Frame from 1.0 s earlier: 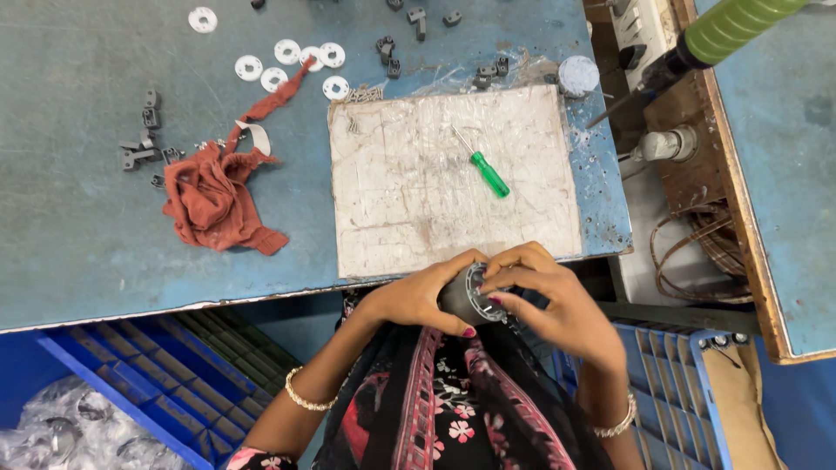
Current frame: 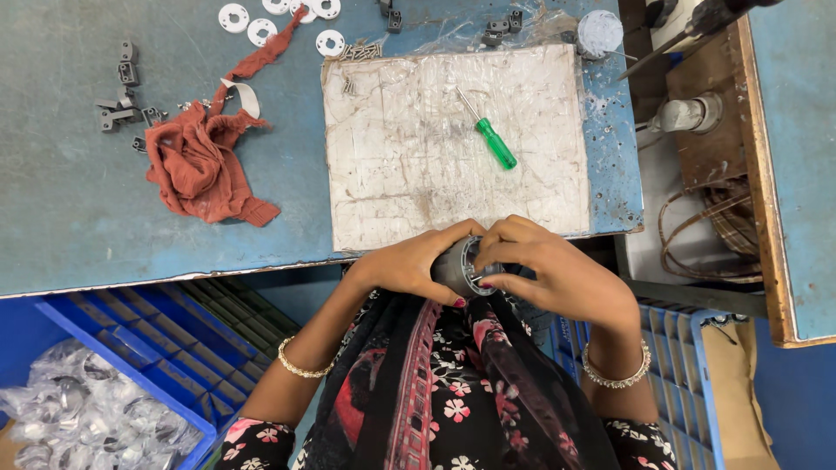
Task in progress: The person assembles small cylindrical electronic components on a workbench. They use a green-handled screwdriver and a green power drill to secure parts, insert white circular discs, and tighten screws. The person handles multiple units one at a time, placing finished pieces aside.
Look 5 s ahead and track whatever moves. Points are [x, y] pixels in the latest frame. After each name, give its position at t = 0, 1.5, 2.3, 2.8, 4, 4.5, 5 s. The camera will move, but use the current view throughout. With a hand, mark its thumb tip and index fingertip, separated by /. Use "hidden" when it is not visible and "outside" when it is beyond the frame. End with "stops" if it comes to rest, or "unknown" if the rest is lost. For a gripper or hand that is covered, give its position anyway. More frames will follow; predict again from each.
grey cylindrical lamp housing: [465, 268] [464, 273] [412, 181] [409, 181] [435, 196] [434, 202] [463, 245]
LED chip with black wire: hidden hidden hidden hidden [440, 183] [459, 206] [481, 232]
left hand: [458, 306]/[487, 248] [456, 309]/[493, 256] [424, 198]/[444, 176] [423, 200]/[437, 177] [465, 225]/[451, 180] [456, 224]/[442, 190] [469, 291]/[477, 225]
right hand: [485, 290]/[481, 271] [483, 281]/[484, 273] [468, 256]/[461, 241] [463, 249]/[454, 245] [459, 232]/[475, 222] [477, 236]/[476, 229] [505, 233]/[489, 224]

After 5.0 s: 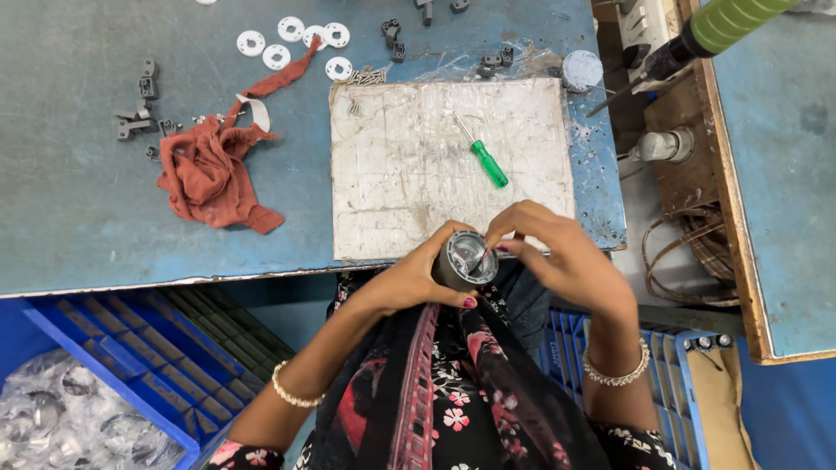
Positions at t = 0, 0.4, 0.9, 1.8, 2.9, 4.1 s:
grey cylindrical lamp housing: [465, 261] [461, 222] [448, 232] stops
LED chip with black wire: [483, 248] [474, 199] [468, 200] [451, 199] [456, 199] [445, 197]
white circular disc: [336, 34] [336, 34] [336, 34] [336, 34] [336, 34] [330, 9]
left hand: [471, 306]/[478, 243] [454, 262]/[474, 198] [453, 215]/[457, 205] [443, 215]/[434, 198] [439, 209]/[445, 196] [429, 204]/[438, 204]
right hand: [506, 249]/[491, 241] [484, 206]/[477, 183] [484, 208]/[468, 191] [462, 207]/[467, 195] [470, 204]/[464, 197] [343, 11]/[332, 15]

